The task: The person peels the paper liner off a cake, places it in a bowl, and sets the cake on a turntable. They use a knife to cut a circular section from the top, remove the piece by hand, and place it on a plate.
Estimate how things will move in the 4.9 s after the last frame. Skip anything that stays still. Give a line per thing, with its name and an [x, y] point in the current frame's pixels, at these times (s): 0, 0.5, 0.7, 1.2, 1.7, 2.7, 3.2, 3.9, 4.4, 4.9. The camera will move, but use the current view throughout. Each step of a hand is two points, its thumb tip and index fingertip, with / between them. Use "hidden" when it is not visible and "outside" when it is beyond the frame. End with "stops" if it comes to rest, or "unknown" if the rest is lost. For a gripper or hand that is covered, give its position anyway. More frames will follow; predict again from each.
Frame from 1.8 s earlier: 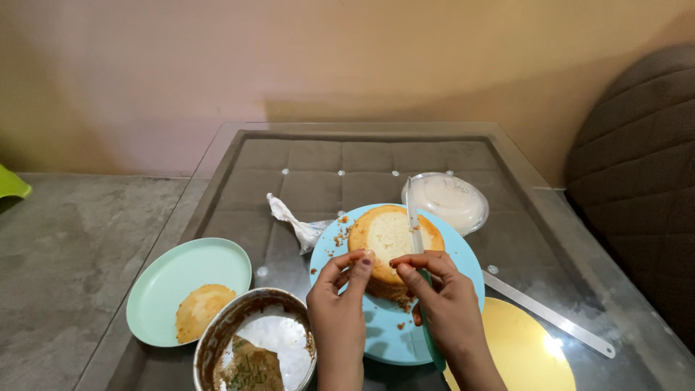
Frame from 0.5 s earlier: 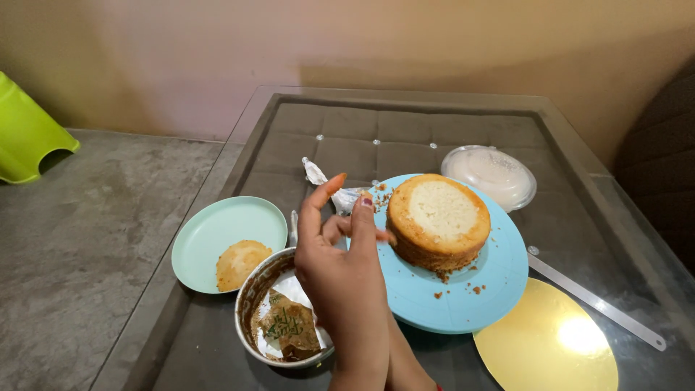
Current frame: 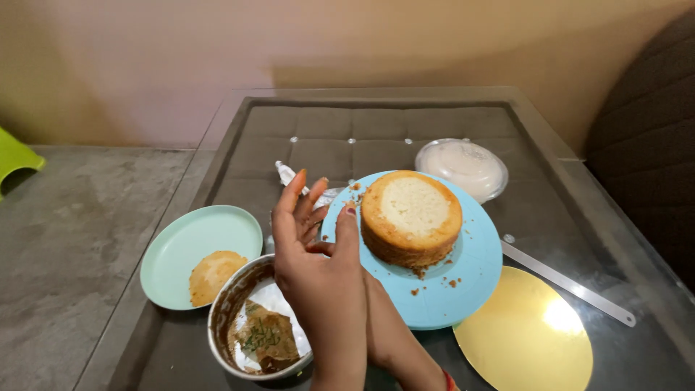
knife with teal handle: [314, 254] [367, 275] [394, 266] [412, 251] [421, 240] [581, 238] [576, 248] [570, 254] [570, 253] [557, 254]
round sponge cake: [412, 216] [412, 216] [412, 216] [412, 216] [412, 216] [425, 207] stops
left hand: [346, 207]/[298, 171] [372, 212]/[337, 182] [389, 212]/[354, 173] [388, 209]/[361, 170] [391, 214]/[380, 198] [430, 241]/[379, 203] [435, 241]/[380, 201] [435, 240]/[379, 201] [438, 239]/[380, 202] [438, 236]/[378, 201]
right hand: [316, 303]/[313, 257] [359, 264]/[347, 231] [402, 257]/[376, 222] [423, 248]/[400, 204] [422, 231]/[415, 192] [587, 219]/[530, 236] [545, 231]/[532, 236] [540, 235]/[517, 235] [539, 234]/[516, 237] [518, 234]/[505, 234]

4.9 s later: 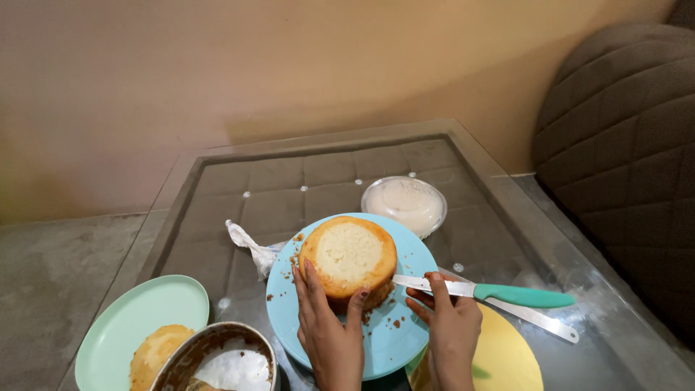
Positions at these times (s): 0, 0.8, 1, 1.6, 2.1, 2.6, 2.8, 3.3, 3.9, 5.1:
knife with teal handle: [476, 290] [459, 285] [456, 285] [455, 285] [453, 286] [453, 292] [449, 292] [445, 293] [451, 292] [427, 322]
round sponge cake: [347, 258] [343, 249] [343, 249] [341, 248] [336, 250] [335, 251] [335, 250] [335, 250] [342, 247] [343, 253]
left hand: [362, 290]/[302, 263] [358, 278]/[301, 252] [359, 275]/[301, 253] [359, 272]/[300, 253] [356, 272]/[296, 253] [355, 272]/[293, 254] [355, 271]/[294, 254] [358, 270]/[295, 254] [357, 272]/[301, 253] [363, 263]/[340, 235]
right hand: [438, 276]/[431, 275] [421, 270]/[411, 269] [417, 270]/[408, 269] [417, 271]/[410, 268] [416, 271]/[410, 270] [416, 274]/[410, 272] [411, 273]/[406, 272] [408, 274]/[403, 272] [490, 288]/[468, 275] [428, 331]/[428, 311]

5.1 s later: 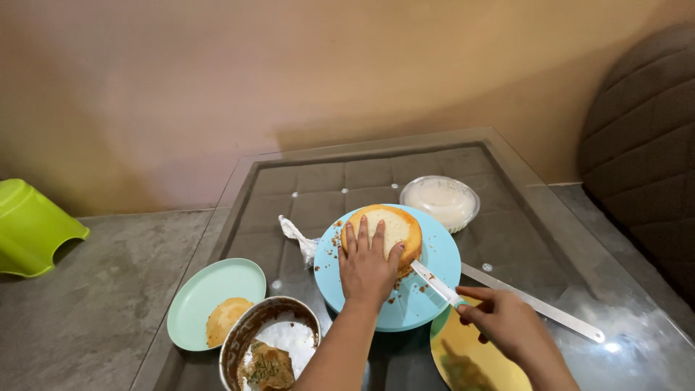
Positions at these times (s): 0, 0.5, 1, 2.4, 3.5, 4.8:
knife with teal handle: [457, 301] [445, 312] [428, 305] [419, 308] [422, 318] [433, 315]
left hand: [400, 246]/[380, 222] [399, 244]/[378, 221] [383, 258]/[339, 237] [376, 257]/[336, 229] [389, 282]/[346, 257] [389, 286]/[353, 259]
right hand: [458, 307]/[458, 292] [444, 314]/[435, 288] [423, 301]/[424, 279] [413, 301]/[410, 276] [413, 304]/[410, 278] [419, 295]/[416, 272]

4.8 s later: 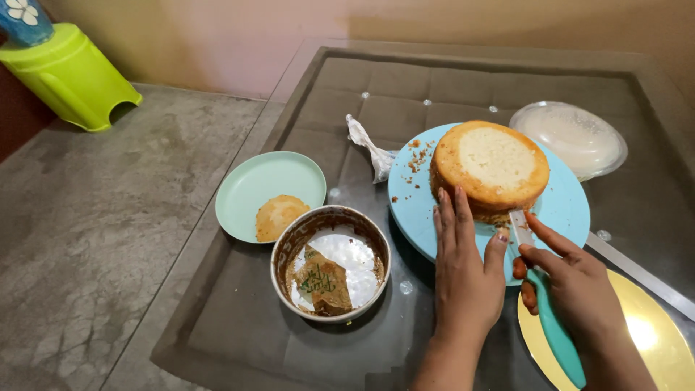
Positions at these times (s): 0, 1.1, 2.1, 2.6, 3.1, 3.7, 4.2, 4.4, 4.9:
knife with teal handle: [535, 278] [554, 278] [557, 283] [560, 284] [545, 278] [541, 278] [543, 276] [540, 281] [540, 285]
left hand: [502, 234]/[456, 187] [506, 207]/[444, 162] [505, 208]/[446, 164] [500, 209]/[446, 165] [485, 205]/[433, 173] [504, 236]/[434, 178] [501, 240]/[430, 187] [495, 251]/[426, 197] [492, 243]/[443, 182]
right hand: [527, 251]/[521, 220] [537, 256]/[534, 228] [540, 255]/[534, 225] [545, 262]/[533, 230] [530, 251]/[525, 222] [526, 254]/[524, 222] [526, 252]/[523, 219] [524, 257]/[518, 225] [523, 259]/[517, 229]

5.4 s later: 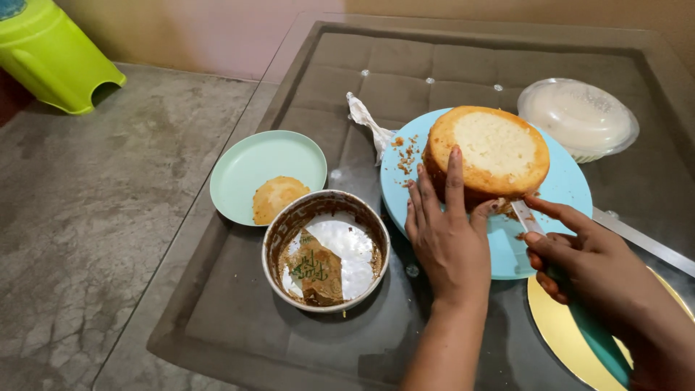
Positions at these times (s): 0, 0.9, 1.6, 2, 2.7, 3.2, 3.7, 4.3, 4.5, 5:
knife with teal handle: [554, 269] [552, 272] [550, 273] [552, 262] [551, 255] [553, 254] [539, 246] [537, 247] [541, 247] [530, 242]
left hand: [496, 202]/[452, 150] [491, 206]/[453, 153] [490, 206]/[455, 155] [494, 202]/[422, 137] [499, 201]/[431, 143] [496, 200]/[430, 145] [504, 195]/[430, 148] [500, 196]/[433, 150] stops
right hand: [533, 241]/[531, 208] [529, 246]/[521, 213] [527, 245]/[519, 217] [531, 237]/[525, 207] [531, 236]/[527, 213] [535, 243]/[527, 218] [523, 235]/[518, 207] [520, 236]/[518, 211] [530, 244]/[522, 219] [517, 238]/[513, 210]

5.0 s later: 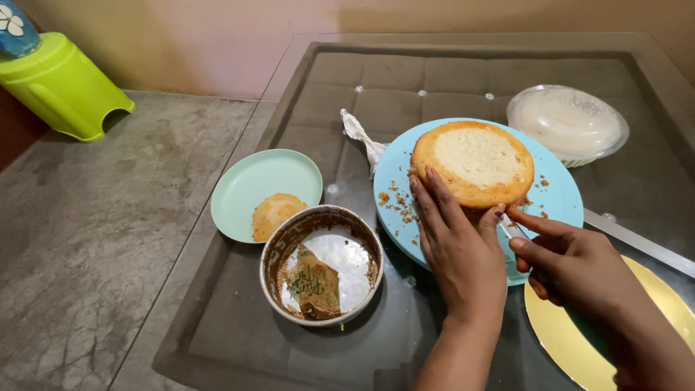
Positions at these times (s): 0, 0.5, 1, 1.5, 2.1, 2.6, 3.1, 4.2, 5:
knife with teal handle: [529, 252] [552, 255] [543, 252] [548, 254] [548, 255] [535, 248] [532, 249] [554, 249] [548, 248]
left hand: [498, 208]/[426, 170] [508, 214]/[417, 155] [509, 211]/[417, 159] [507, 211]/[418, 161] [509, 209]/[419, 163] [505, 208]/[419, 164] [506, 209]/[419, 166] [517, 220]/[416, 156] [513, 212]/[416, 163]
right hand: [515, 248]/[511, 220] [536, 247]/[531, 219] [525, 245]/[523, 219] [535, 252]/[526, 226] [532, 253]/[524, 230] [524, 247]/[519, 225] [519, 248]/[511, 226] [539, 241]/[536, 216] [531, 243]/[527, 219]

